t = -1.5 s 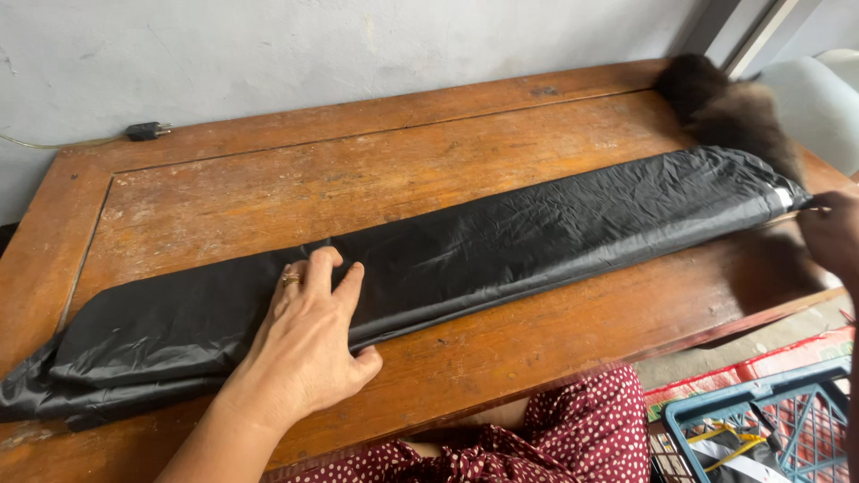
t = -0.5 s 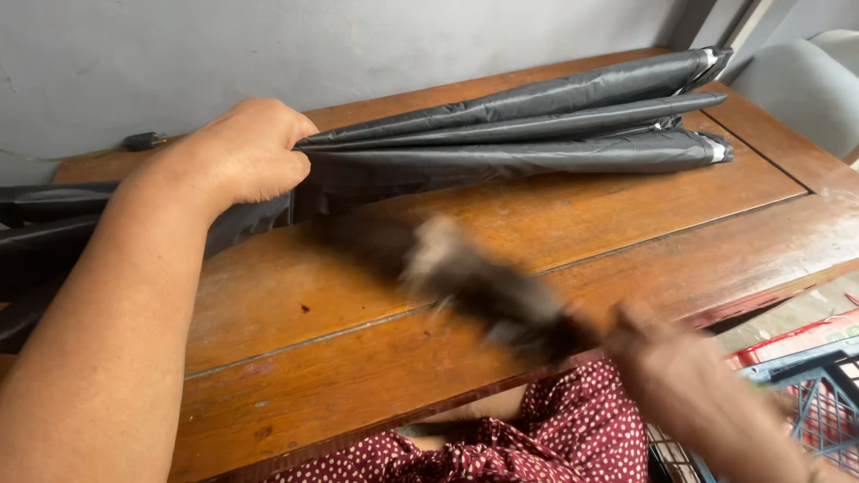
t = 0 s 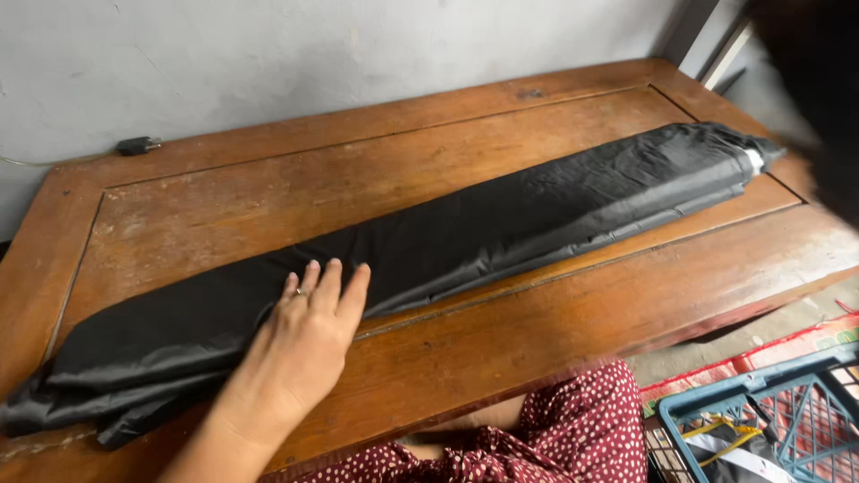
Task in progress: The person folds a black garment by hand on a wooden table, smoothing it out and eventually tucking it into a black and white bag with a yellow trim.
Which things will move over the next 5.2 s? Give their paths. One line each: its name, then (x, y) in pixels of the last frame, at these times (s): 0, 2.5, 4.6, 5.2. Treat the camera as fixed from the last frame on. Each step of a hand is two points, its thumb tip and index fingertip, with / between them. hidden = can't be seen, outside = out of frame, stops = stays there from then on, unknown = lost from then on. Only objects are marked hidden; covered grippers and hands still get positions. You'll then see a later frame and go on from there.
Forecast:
black folded garment: (416, 248) (396, 280) (405, 268) (406, 267)
feather duster with green handle: (821, 101) (511, 193) (706, 111) (706, 111)
left hand: (314, 315)/(360, 271) (354, 374)/(290, 329) (255, 401)/(251, 344) (269, 391)/(253, 327)
right hand: (738, 277)/(667, 232) (599, 321)/(567, 281) (657, 232)/(666, 192) (448, 306)/(439, 300)

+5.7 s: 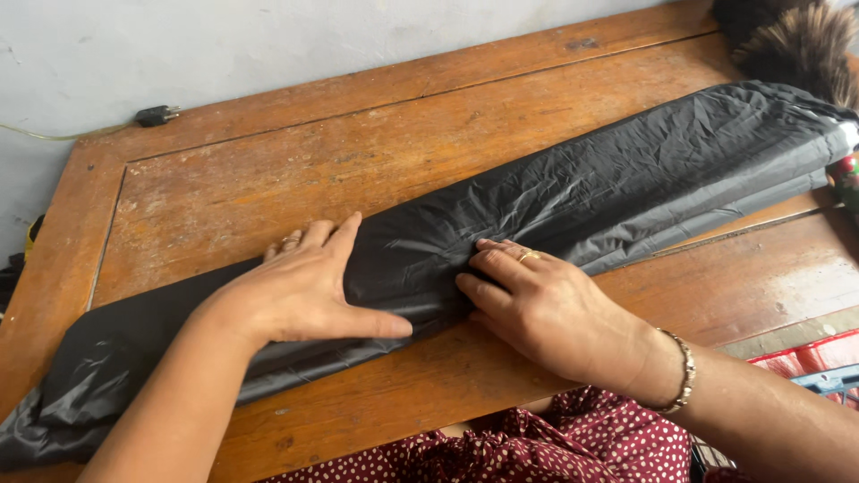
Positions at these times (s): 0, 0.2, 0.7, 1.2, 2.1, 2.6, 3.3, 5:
black folded garment: (436, 258) (437, 255) (435, 253) (452, 249) (471, 236) (460, 241) (433, 243) (471, 233)
left hand: (409, 326)/(358, 217) (392, 253)/(364, 218) (427, 350)/(388, 235) (394, 352)/(394, 257) (389, 348)/(411, 276) (379, 349)/(419, 280) (374, 338)/(414, 279) unknown
right hand: (476, 315)/(464, 287) (479, 306)/(469, 295) (476, 287)/(477, 288) (584, 251)/(583, 257) (681, 188)/(660, 174) (698, 167)/(657, 132) (486, 304)/(481, 198) (568, 208)/(607, 148)

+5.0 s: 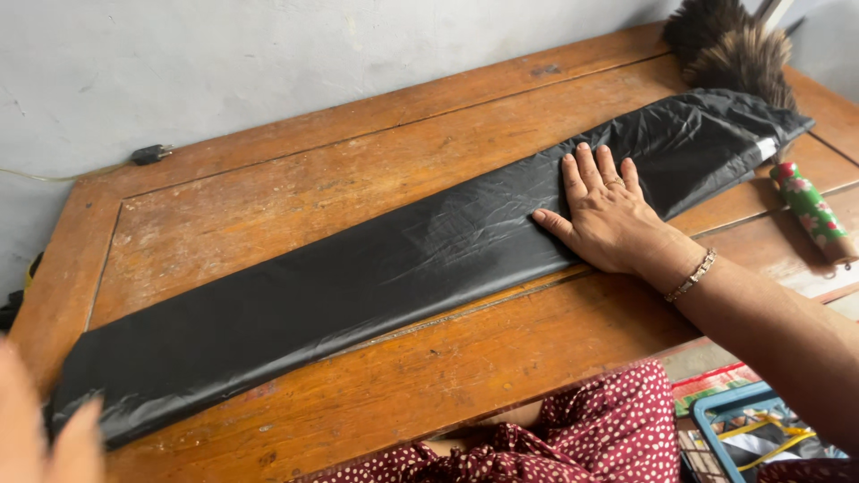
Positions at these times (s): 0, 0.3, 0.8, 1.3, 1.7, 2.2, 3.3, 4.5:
black folded garment: (450, 248) (462, 235) (449, 242) (467, 219) (424, 251) (405, 265) (399, 271) (397, 265)
right hand: (536, 220)/(570, 163) (535, 218)/(571, 163) (625, 169)/(665, 132) (386, 314)/(388, 235) (411, 283)/(411, 225) (412, 304)/(404, 237) (412, 307)/(408, 238) (409, 312)/(409, 238)

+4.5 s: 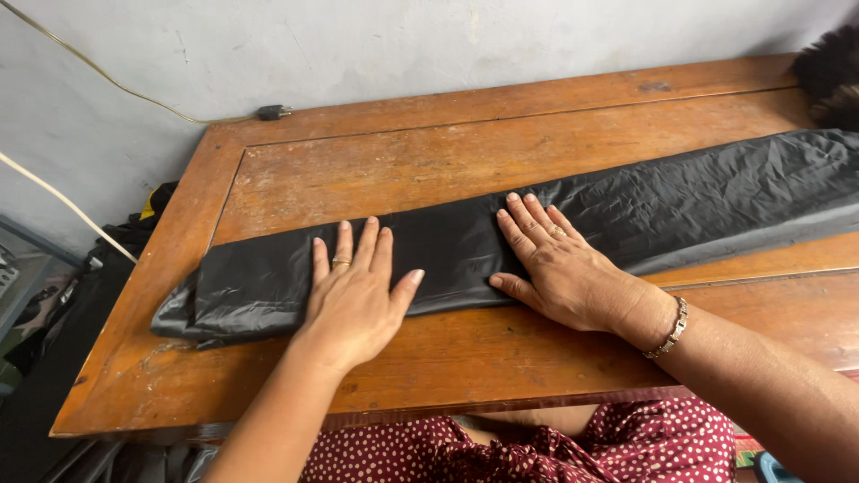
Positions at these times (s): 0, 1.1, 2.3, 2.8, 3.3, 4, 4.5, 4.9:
black folded garment: (490, 244) (509, 238) (497, 273) (483, 275) (559, 258) (578, 248) (614, 254) (619, 256)
left hand: (425, 286)/(391, 246) (217, 279)/(209, 297) unknown
right hand: (493, 290)/(502, 222) (386, 349)/(398, 262) (381, 407)/(389, 332) (379, 412)/(380, 321) (386, 428)/(408, 383) (427, 405)/(416, 386) (397, 459)/(417, 382) (387, 459)/(425, 406)

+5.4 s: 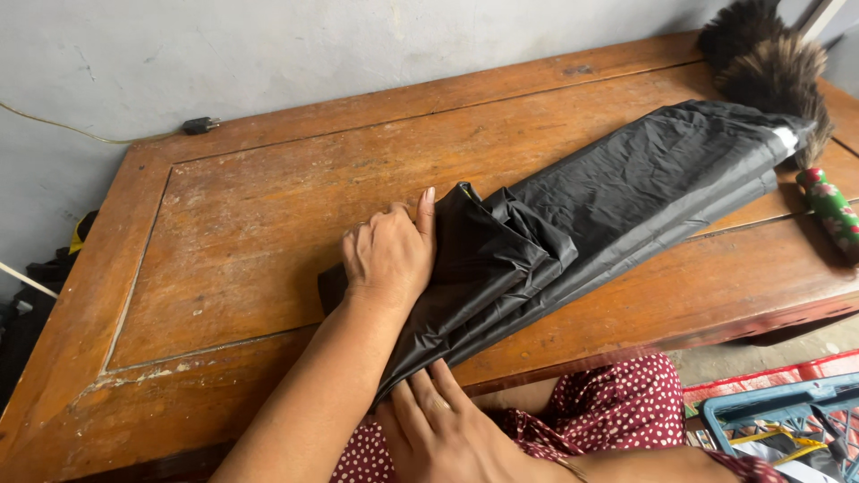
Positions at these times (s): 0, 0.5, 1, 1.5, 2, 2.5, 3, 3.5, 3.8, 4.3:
black folded garment: (544, 235) (529, 230) (550, 216) (543, 216) (487, 244) (479, 246) (498, 247) (486, 248) (499, 270) (500, 273)
left hand: (430, 203)/(404, 240) (433, 204)/(400, 236) (480, 223)/(425, 220) (490, 359)/(433, 245) (413, 270)/(361, 223) (399, 258)/(370, 237) (424, 234)/(395, 225) (401, 237)/(377, 198) (409, 249)/(370, 209) (449, 248)/(420, 218)
right hand: (401, 432)/(388, 420) (487, 266)/(548, 259) (509, 263)/(535, 282) (512, 265)/(548, 284) (446, 307)/(470, 316) (432, 301)/(455, 309) (448, 299)/(448, 274) (506, 250)/(507, 262) (440, 228)/(461, 252) (443, 225)/(447, 218)

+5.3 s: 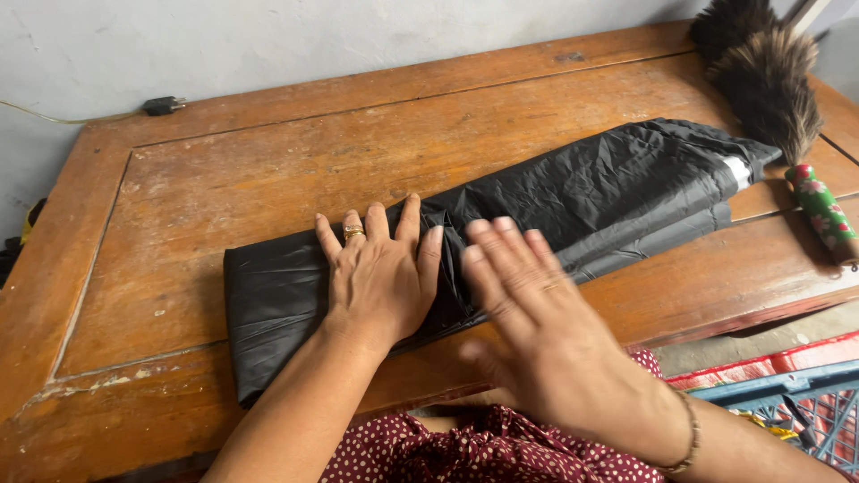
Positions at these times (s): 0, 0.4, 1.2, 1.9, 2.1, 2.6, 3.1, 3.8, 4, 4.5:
black folded garment: (490, 212) (487, 235) (485, 242) (487, 246) (487, 243) (493, 240) (490, 243) (498, 238) (507, 238) (508, 235)
left hand: (437, 240)/(414, 202) (428, 246)/(408, 203) (445, 256)/(423, 211) (474, 262)/(425, 211) (477, 264)/(424, 209) (480, 267)/(424, 210) (481, 267)/(423, 210) (494, 289)/(431, 247) (490, 286)/(435, 243) (494, 291)/(442, 229)
right hand: (466, 355)/(465, 265) (444, 393)/(470, 287) (588, 232)/(625, 175) (710, 263)/(711, 245) (692, 274)/(682, 255) (658, 243)/(661, 247) (615, 234)/(675, 234) (629, 210)/(629, 198) (620, 196)/(619, 176) (565, 220)/(603, 192)

